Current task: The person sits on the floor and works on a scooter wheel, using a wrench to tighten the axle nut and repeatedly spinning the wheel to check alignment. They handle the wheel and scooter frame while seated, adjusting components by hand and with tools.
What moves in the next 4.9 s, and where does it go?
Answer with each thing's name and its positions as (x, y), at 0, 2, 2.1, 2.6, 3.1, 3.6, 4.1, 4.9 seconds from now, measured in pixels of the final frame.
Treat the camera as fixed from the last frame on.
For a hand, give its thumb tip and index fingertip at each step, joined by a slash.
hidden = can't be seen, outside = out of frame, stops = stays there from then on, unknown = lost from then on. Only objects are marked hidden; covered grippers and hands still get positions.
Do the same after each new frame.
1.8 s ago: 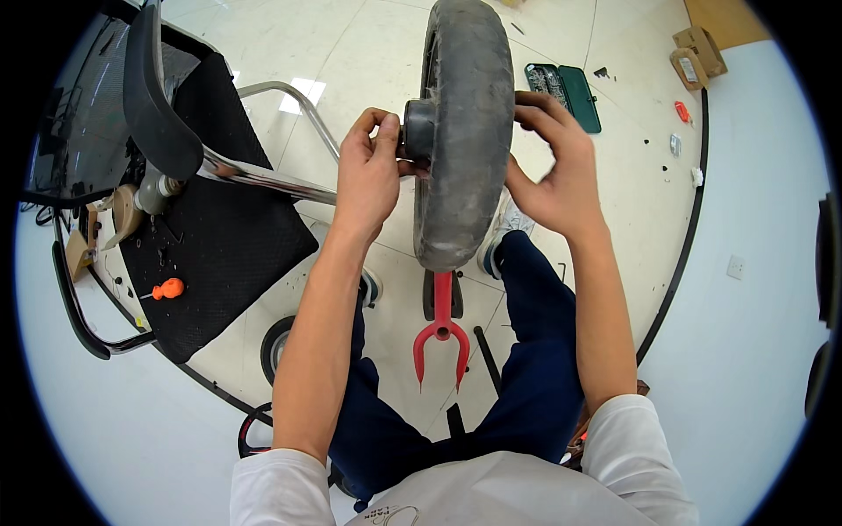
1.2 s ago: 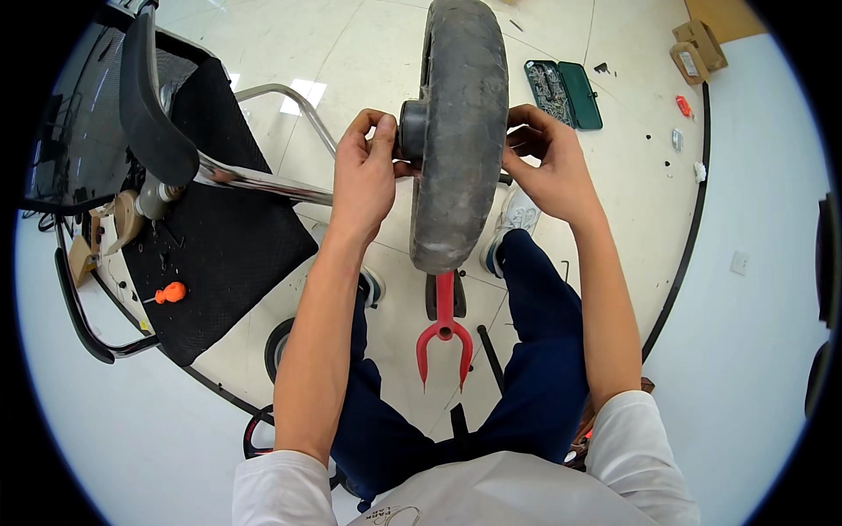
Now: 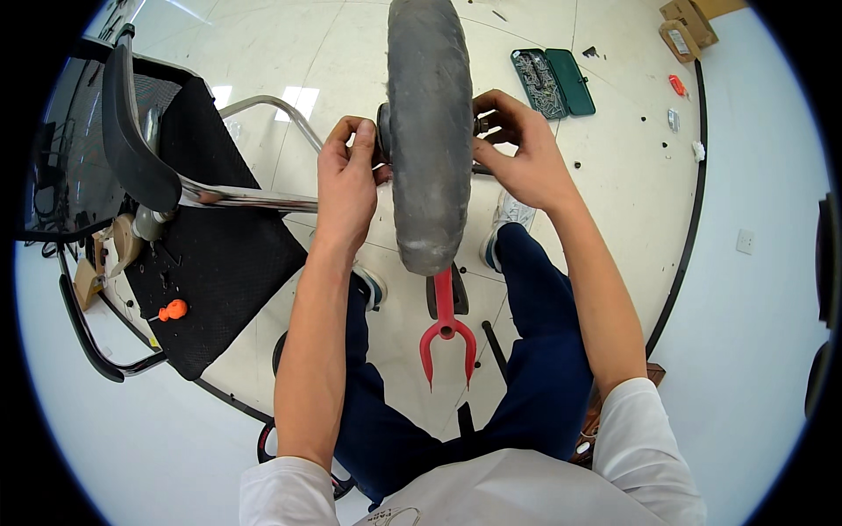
black spoked wheel with worn tire: (429, 131) (441, 133) (446, 130) (457, 132) (448, 140) (447, 131) (448, 145) (449, 152)
left hand: (369, 119)/(385, 131) (383, 118)/(399, 142) (383, 113)/(398, 142) (390, 119)/(399, 144) (400, 144)/(406, 152) (393, 136)/(404, 145) (387, 156)/(388, 153) (393, 159)/(391, 157)
right hand: (467, 127)/(468, 122) (469, 141)/(462, 127) (468, 141)/(462, 124) (472, 132)/(470, 114) (475, 142)/(470, 118) (485, 134)/(481, 120) (481, 150)/(476, 140) (481, 154)/(476, 146)

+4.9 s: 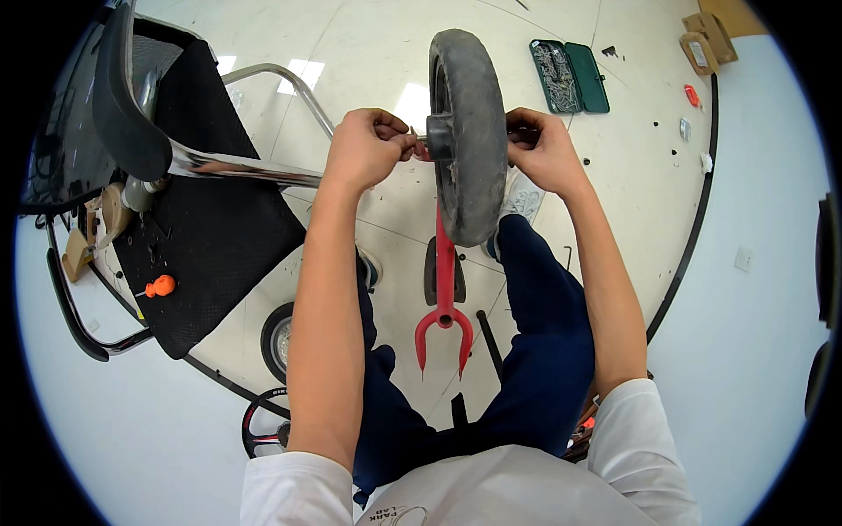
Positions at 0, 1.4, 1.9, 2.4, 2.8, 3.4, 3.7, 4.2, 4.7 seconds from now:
black spoked wheel with worn tire: (467, 135) (457, 134) (449, 134) (441, 135) (444, 133) (454, 133) (453, 133) (416, 134) (457, 133)
left hand: (407, 137)/(404, 135) (404, 139)/(409, 140) (402, 135)/(412, 146) (400, 102)/(393, 119) (477, 156)/(461, 123) (496, 202)/(462, 122) (489, 202)/(451, 125) (387, 130)/(384, 130) (409, 131)/(411, 134)
right hand: (500, 141)/(495, 132) (495, 125)/(492, 132) (492, 124)/(486, 135) (486, 122)/(485, 140) (487, 123)/(484, 141) (495, 118)/(490, 146) (574, 160)/(559, 172) (548, 274)/(541, 283) (563, 254)/(554, 264)

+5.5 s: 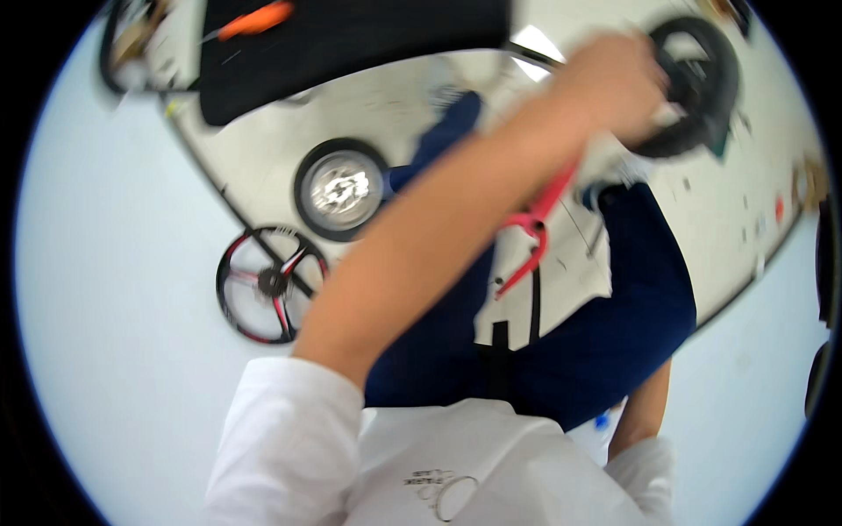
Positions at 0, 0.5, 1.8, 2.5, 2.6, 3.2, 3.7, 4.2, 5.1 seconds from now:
small wheel with silver brake disc: (342, 189) (342, 189) (317, 166) (346, 188) (349, 184) (334, 189) stops
left hand: (658, 91)/(642, 72) (367, 305)/(370, 297) (296, 171)/(301, 180) (335, 214)/(338, 219) (337, 213)/(340, 219) (258, 183)/(253, 179) outside outside (626, 71)/(616, 58)
right hand: (662, 258)/(652, 259) (721, 275)/(714, 272) (722, 337)/(710, 343) (685, 356)/(684, 355) (686, 362)/(684, 360) (719, 268)/(714, 274) (728, 212)/(722, 218) (724, 215)/(722, 215) (701, 118)/(722, 119)

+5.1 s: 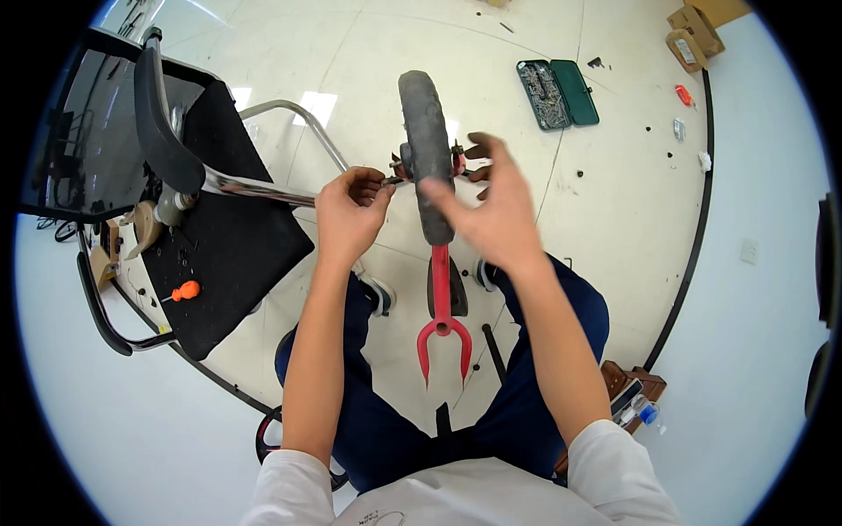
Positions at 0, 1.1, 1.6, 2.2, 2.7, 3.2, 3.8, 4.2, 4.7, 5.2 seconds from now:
black spoked wheel with worn tire: (426, 156) (440, 141) (457, 144) (454, 146) (449, 148) (442, 149) (441, 151) (441, 154) (451, 148) (448, 147)
small metal axle nut: (388, 183) (400, 153) hidden hidden hidden hidden hidden (393, 164) (404, 159) hidden
left hand: (388, 191)/(379, 185) (396, 162)/(394, 150) (414, 159)/(414, 145) (410, 163)/(412, 154) (408, 164)/(410, 156) (242, 226)/(248, 227) (224, 227)/(218, 219) (385, 167)/(384, 158) (396, 165)/(401, 157) (400, 161)/(405, 158)
right hand: (434, 186)/(477, 146) (431, 189)/(448, 163) (448, 186)/(468, 162) (453, 183)/(470, 161) (434, 185)/(452, 162) (438, 187)/(456, 164) (432, 195)/(451, 169) (431, 202)/(449, 179) (433, 208)/(452, 180) (421, 212)/(443, 179)

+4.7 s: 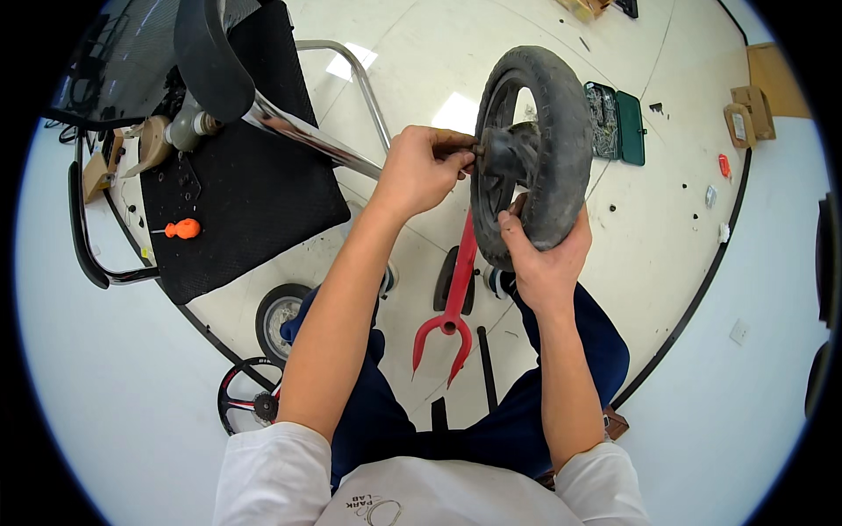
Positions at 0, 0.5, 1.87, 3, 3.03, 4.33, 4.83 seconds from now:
black spoked wheel with worn tire: (530, 156) (527, 154) (538, 185) (556, 171) stops
left hand: (466, 154)/(470, 146) (472, 151)/(474, 149) (475, 165)/(471, 153) (461, 146)/(465, 128) (460, 144)/(463, 127) (463, 157)/(467, 144) (460, 168)/(469, 148)
right hand: (507, 218)/(533, 195) (494, 219)/(523, 190) (546, 195)/(548, 183) (579, 181)/(581, 160) (576, 184)/(580, 161) (592, 174)/(588, 150) (580, 185)/(586, 156)

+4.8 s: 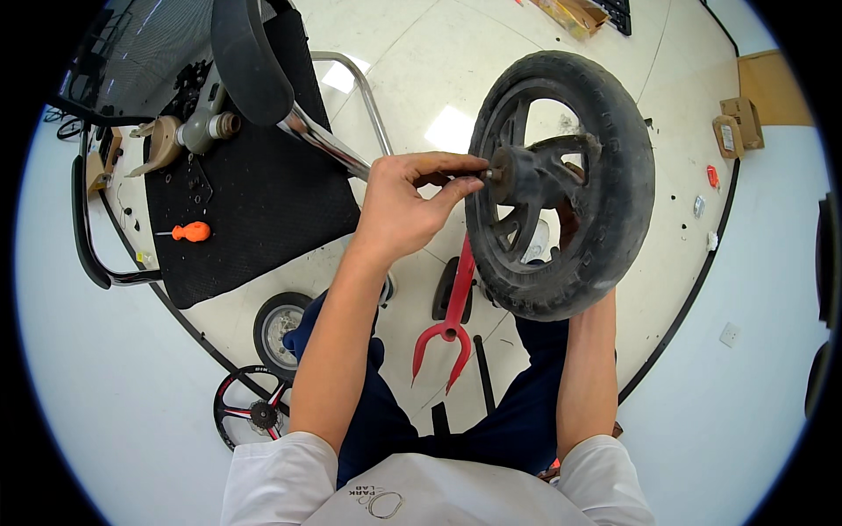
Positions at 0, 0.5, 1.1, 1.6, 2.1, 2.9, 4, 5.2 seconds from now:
left hand: (473, 181)/(480, 164) (487, 171)/(484, 157) (488, 171)/(481, 158) (476, 173)/(482, 154) (475, 166)/(481, 147) (478, 169)/(480, 155) (479, 163)/(482, 148) (468, 174)/(479, 158)

